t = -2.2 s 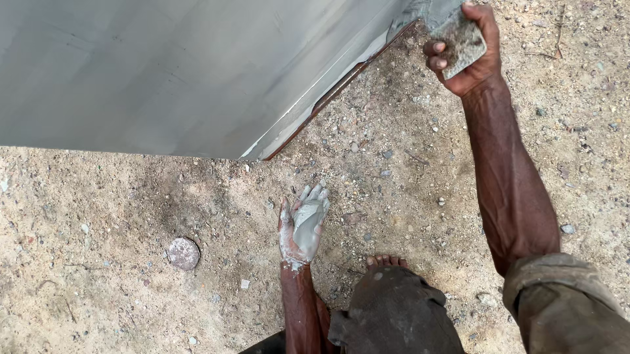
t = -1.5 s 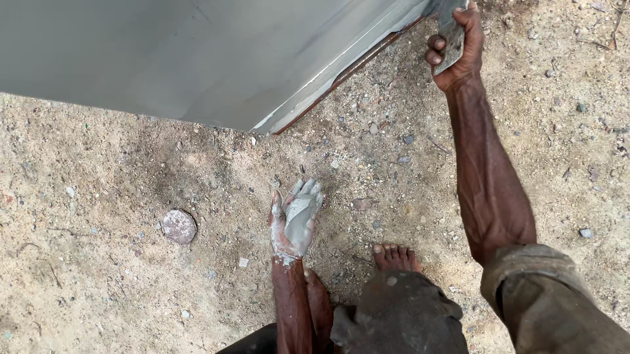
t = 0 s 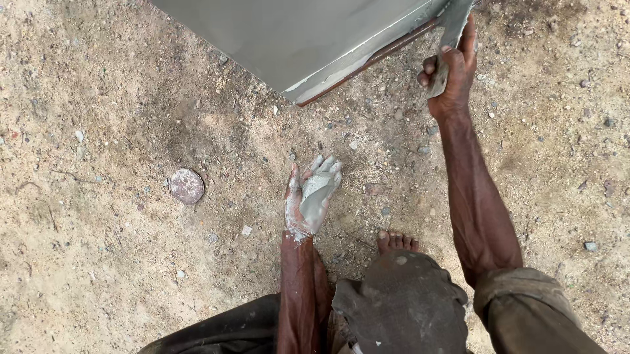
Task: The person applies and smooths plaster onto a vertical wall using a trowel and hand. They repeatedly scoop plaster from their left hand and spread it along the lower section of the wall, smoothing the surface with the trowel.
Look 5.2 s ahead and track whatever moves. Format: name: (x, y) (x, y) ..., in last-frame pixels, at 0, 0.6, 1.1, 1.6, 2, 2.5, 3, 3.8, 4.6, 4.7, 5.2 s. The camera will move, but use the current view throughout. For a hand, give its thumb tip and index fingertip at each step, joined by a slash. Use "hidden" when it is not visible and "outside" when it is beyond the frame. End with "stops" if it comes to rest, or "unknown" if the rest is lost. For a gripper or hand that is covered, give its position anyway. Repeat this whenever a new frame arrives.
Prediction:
T-shaped plastering trowel: (451, 34) (406, 53) (378, 60) (430, 145) (377, 180) (364, 197) (363, 109) (349, 92) (334, 114) (330, 111) (335, 117)
lump of grey plaster: (315, 197) (309, 196) (308, 199) (351, 173) (323, 160) (315, 146) (278, 197) (281, 195) (269, 203) (268, 203) (274, 199)
left hand: (292, 168)/(324, 156) (288, 170)/(316, 158) (287, 173)/(315, 160) (313, 147)/(355, 125) (270, 156)/(309, 111) (286, 121)/(326, 101) (246, 178)/(272, 159) (247, 177)/(272, 157) (236, 189)/(260, 169) (236, 189)/(259, 167) (242, 182)/(265, 161)
right hand: (440, 53)/(464, 19) (394, 86)/(420, 49) (363, 75)/(392, 51) (444, 182)/(416, 154) (404, 219)/(380, 175) (398, 219)/(376, 187) (386, 107)/(366, 110) (373, 95)/(350, 97) (354, 111)/(337, 109) (351, 107)/(336, 108) (369, 120)/(341, 119)

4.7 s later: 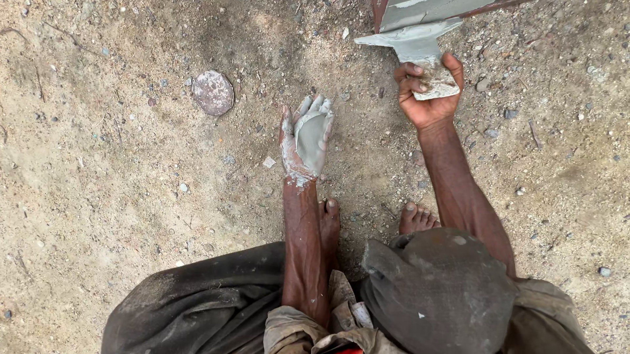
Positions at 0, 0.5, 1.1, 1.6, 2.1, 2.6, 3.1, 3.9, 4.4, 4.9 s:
T-shaped plastering trowel: (418, 52) (449, 57) (413, 148) (535, 139) outside outside (599, 153) outside outside (573, 143)
lump of grey plaster: (311, 138) (321, 135) (371, 114) (436, 116) (381, 127) (412, 137) (516, 131) (387, 145) (374, 141) (447, 133)
left hand: (283, 111)/(311, 95) (294, 104)/(323, 90) (318, 98)/(367, 56) (407, 69)/(473, 62) (357, 79)/(409, 76) (392, 88)/(443, 85) (493, 65)/(578, 68) (358, 104)/(408, 97) (346, 101)/(394, 94) (426, 80)/(484, 84)
right hand: (447, 55)/(426, 52) (493, 72)/(455, 62) (424, 192)/(416, 136) (543, 163)/(524, 133) outside outside (602, 188)/(585, 157) outside outside (587, 175)/(558, 134)

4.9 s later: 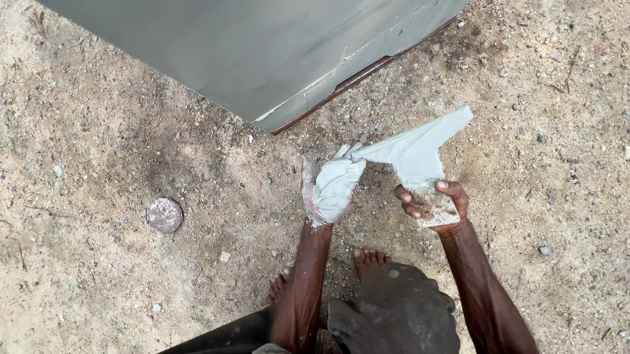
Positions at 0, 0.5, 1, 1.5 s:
T-shaped plastering trowel: (418, 164) (384, 150) (471, 37) (452, 47)
lump of grey plaster: (336, 187) (313, 167) (282, 214) (273, 217)
left hand: (301, 157)/(343, 145) (277, 142)/(318, 115) (244, 199)/(275, 174) (235, 203)/(267, 179)
right hand: (437, 184)/(409, 161) (399, 182)/(394, 147) (472, 28)/(485, 10) (451, 29)/(455, 21)

